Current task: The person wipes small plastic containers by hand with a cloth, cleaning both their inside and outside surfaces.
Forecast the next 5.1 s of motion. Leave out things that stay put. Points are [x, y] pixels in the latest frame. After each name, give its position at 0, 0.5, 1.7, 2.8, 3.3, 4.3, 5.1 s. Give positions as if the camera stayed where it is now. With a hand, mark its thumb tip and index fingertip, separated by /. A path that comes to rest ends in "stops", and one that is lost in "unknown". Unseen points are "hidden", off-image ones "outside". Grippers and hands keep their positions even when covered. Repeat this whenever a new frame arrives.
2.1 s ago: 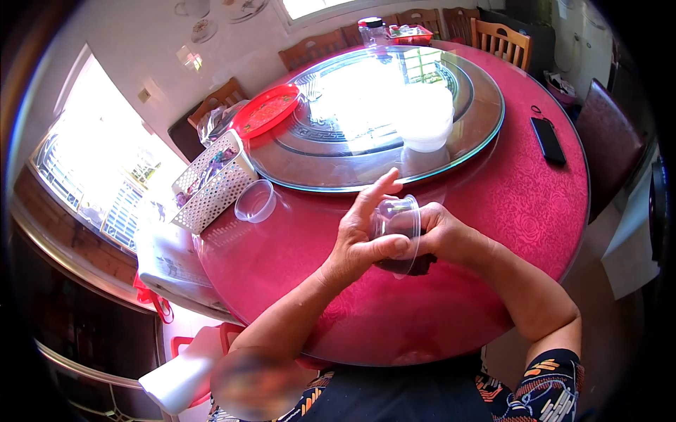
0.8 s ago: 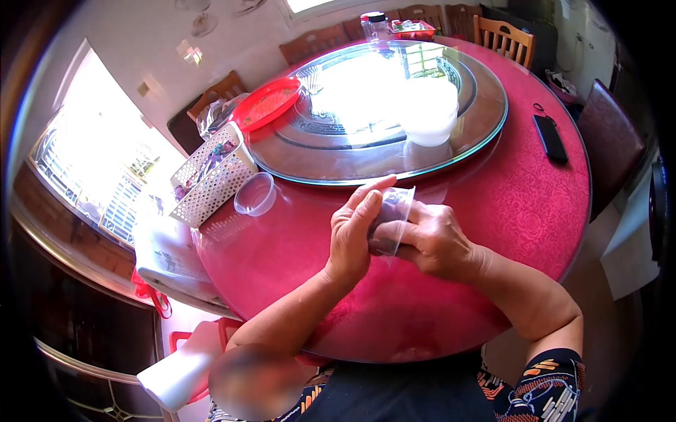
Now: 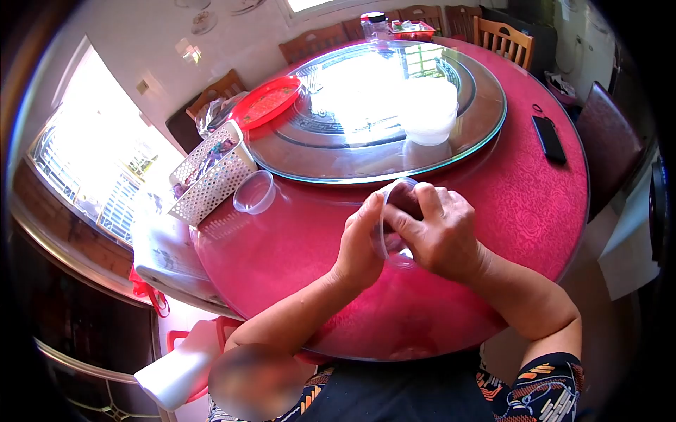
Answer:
small clear plastic container: [396, 222] [392, 227] [390, 221] [388, 222] [395, 224] [396, 226] [413, 225]
dark maroon cloth: [402, 209] [410, 258] [404, 238] [401, 199] [407, 187] [413, 194] [423, 196]
left hand: [367, 191]/[404, 191] [399, 247]/[389, 175] [360, 188]/[401, 189] [362, 191]/[391, 189] [369, 193]/[398, 192] [368, 194]/[393, 185] [376, 190]/[411, 188]
right hand: [395, 222]/[388, 206] [391, 250]/[381, 245] [400, 225]/[382, 222] [398, 211]/[399, 186] [397, 206]/[403, 182] [405, 211]/[401, 190] [418, 208]/[417, 196]

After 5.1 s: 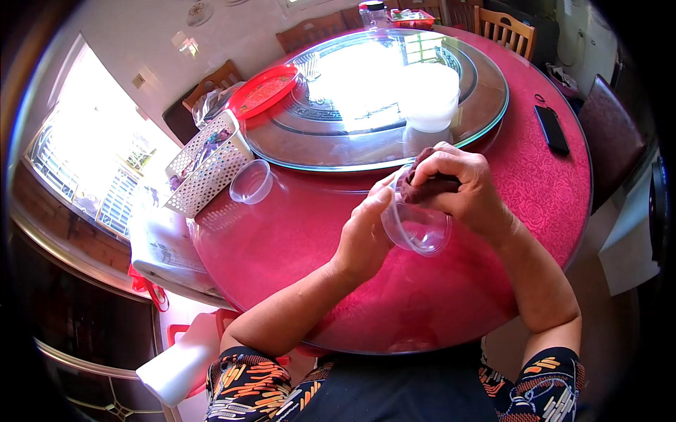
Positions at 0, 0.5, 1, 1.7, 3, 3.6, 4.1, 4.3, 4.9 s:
small clear plastic container: [414, 214] [415, 224] [412, 209] [408, 212] [410, 217] [405, 216] [391, 199] stops
dark maroon cloth: [425, 184] [420, 188] [430, 181] [423, 186] [421, 190] [415, 191] [418, 214] [416, 214] [408, 172]
left hand: [375, 177]/[412, 175] [380, 181]/[416, 187] [370, 170]/[421, 185] [380, 181]/[404, 180] [384, 181]/[411, 187] [378, 174]/[412, 185] [372, 178]/[386, 161] [367, 180]/[377, 158] [343, 168]/[383, 161]
right hand: [420, 196]/[419, 183] [411, 201]/[416, 187] [420, 195]/[422, 180] [419, 199]/[417, 180] [405, 205]/[407, 187] [406, 204]/[407, 189] [400, 205]/[398, 193] [399, 221]/[397, 201] [402, 194]/[400, 171]

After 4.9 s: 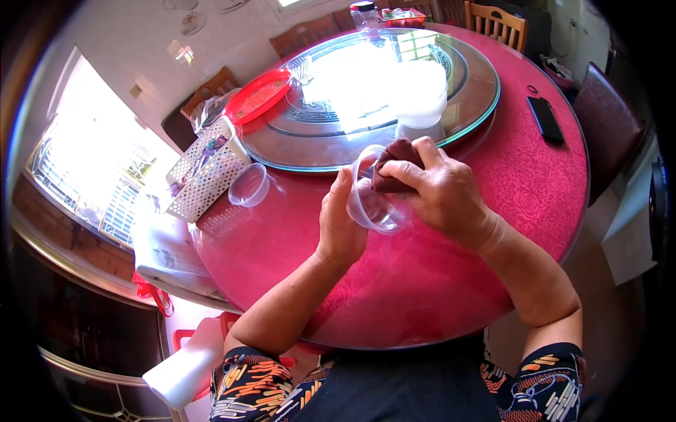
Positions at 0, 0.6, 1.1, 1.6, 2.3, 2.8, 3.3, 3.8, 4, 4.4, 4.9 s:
small clear plastic container: [377, 192] [381, 203] [381, 200] [384, 201] [384, 208] [381, 206] [402, 179] [395, 186] [393, 182] [392, 185] [386, 204]
dark maroon cloth: [396, 168] [384, 192] [394, 196] [398, 209] [382, 227] [389, 231] [430, 194] [407, 197] [404, 194] [406, 197] [392, 236]
left hand: [332, 166]/[373, 158] [344, 172]/[387, 170] [356, 176]/[380, 162] [353, 171]/[386, 163] [379, 193]/[390, 170] [363, 176]/[385, 161] [405, 224]/[378, 142] [395, 221]/[383, 156] [398, 212]/[373, 145] [397, 214]/[373, 143] [373, 200]/[382, 154]
right hand: [392, 190]/[388, 167] [388, 207]/[377, 197] [385, 206]/[386, 186] [393, 178]/[374, 180] [390, 230]/[382, 221] [379, 226]/[370, 216] [416, 157]/[397, 151] [409, 177]/[388, 162] [410, 171]/[389, 160] [409, 172]/[389, 156] [380, 237]/[364, 211]

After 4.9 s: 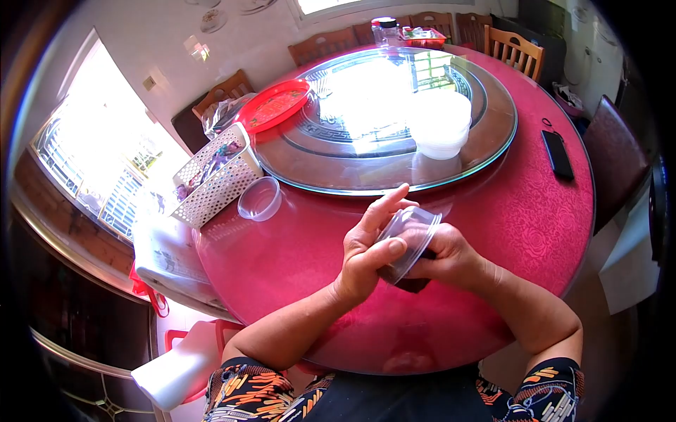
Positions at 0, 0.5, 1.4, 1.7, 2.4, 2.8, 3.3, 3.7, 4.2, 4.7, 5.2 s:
small clear plastic container: [408, 242] [412, 224] [399, 234] [400, 231] [404, 241] [392, 231] [405, 240] [406, 245] [395, 234] [382, 225] [384, 218]
dark maroon cloth: [410, 272] [415, 240] [413, 230] [413, 267] [419, 211] [424, 206] [422, 205] [428, 206] [431, 209] [422, 222] [417, 204]
left hand: [398, 239]/[407, 189] [401, 236]/[407, 185] [390, 223]/[407, 201] [396, 229]/[397, 194] [374, 196]/[419, 207] [362, 197]/[395, 196] [369, 199]/[415, 206] [375, 204]/[415, 213] [364, 202]/[396, 196] [367, 206]/[376, 181] [366, 203]/[378, 179]
right hand: [397, 272]/[385, 246] [410, 243]/[406, 225] [408, 239]/[407, 220] [397, 261]/[392, 249] [419, 227]/[411, 210] [415, 220]/[422, 197] [419, 218]/[422, 199] [420, 228]/[429, 193] [419, 218]/[433, 183] [412, 226]/[423, 195] [410, 217]/[415, 201]

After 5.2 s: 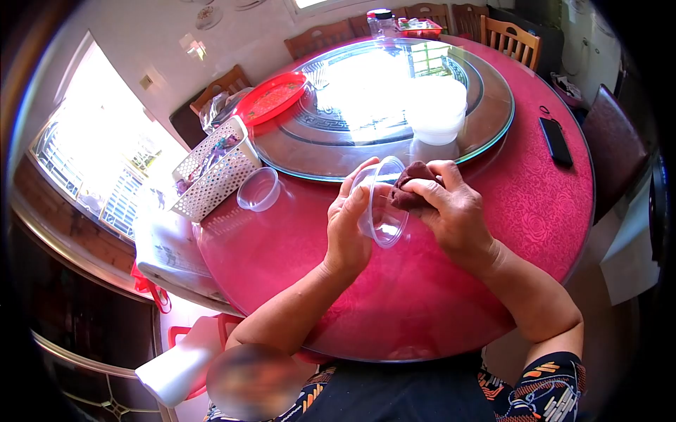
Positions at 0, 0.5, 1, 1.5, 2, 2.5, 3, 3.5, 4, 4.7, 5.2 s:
small clear plastic container: [381, 202] [390, 212] [395, 218] [402, 222] [398, 214] [398, 218] [394, 214] [391, 211] [401, 202] [389, 224] [385, 212]
dark maroon cloth: [414, 187] [403, 200] [406, 218] [405, 211] [403, 250] [404, 250] [400, 248] [400, 228] [418, 207] [405, 239] [379, 243]
left hand: [362, 186]/[374, 163] [359, 183]/[396, 174] [364, 183]/[408, 185] [370, 188]/[407, 190] [383, 199]/[401, 179] [389, 207]/[401, 183] [376, 196]/[396, 185] [366, 180]/[405, 181] [407, 222]/[377, 156] [375, 229]/[379, 171] [356, 192]/[390, 188]
right hand: [407, 200]/[411, 183] [405, 210]/[402, 198] [417, 220]/[403, 201] [408, 216]/[403, 204] [397, 246]/[393, 230] [393, 252]/[386, 233] [402, 270]/[383, 235] [402, 245]/[401, 232] [425, 223]/[408, 188] [398, 295]/[384, 214] [386, 250]/[378, 231]

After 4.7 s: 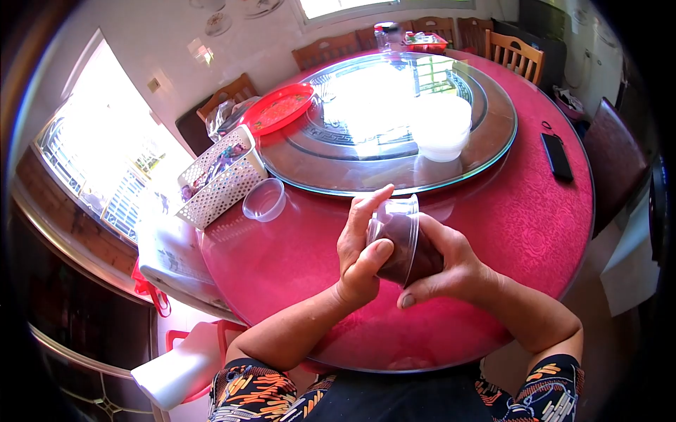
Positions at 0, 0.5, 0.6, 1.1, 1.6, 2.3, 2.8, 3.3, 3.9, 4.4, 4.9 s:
small clear plastic container: [395, 239] [390, 228] [390, 229] [404, 222] [392, 228] [411, 236] [415, 220] [415, 238] [409, 229] [402, 230] [406, 238]
dark maroon cloth: [410, 254] [383, 257] [384, 259] [414, 234] [402, 260] [417, 262] [436, 242] [411, 259] [410, 236] [407, 258] [402, 256]
left hand: [382, 245]/[387, 188] [363, 208]/[396, 204] [364, 204]/[400, 208] [411, 245]/[391, 179] [379, 227]/[385, 182] [399, 216]/[407, 196] [413, 240]/[406, 187] [411, 236]/[413, 194] [393, 218]/[414, 194] [387, 212]/[408, 201] [395, 216]/[412, 205]
right hand: [402, 308]/[390, 230] [391, 264]/[383, 246] [392, 264]/[386, 245] [412, 239]/[404, 204] [407, 264]/[387, 236] [408, 259]/[396, 236] [438, 211]/[423, 198] [398, 272]/[389, 258] [409, 246]/[402, 226] [400, 271]/[395, 244] [405, 251]/[399, 234]

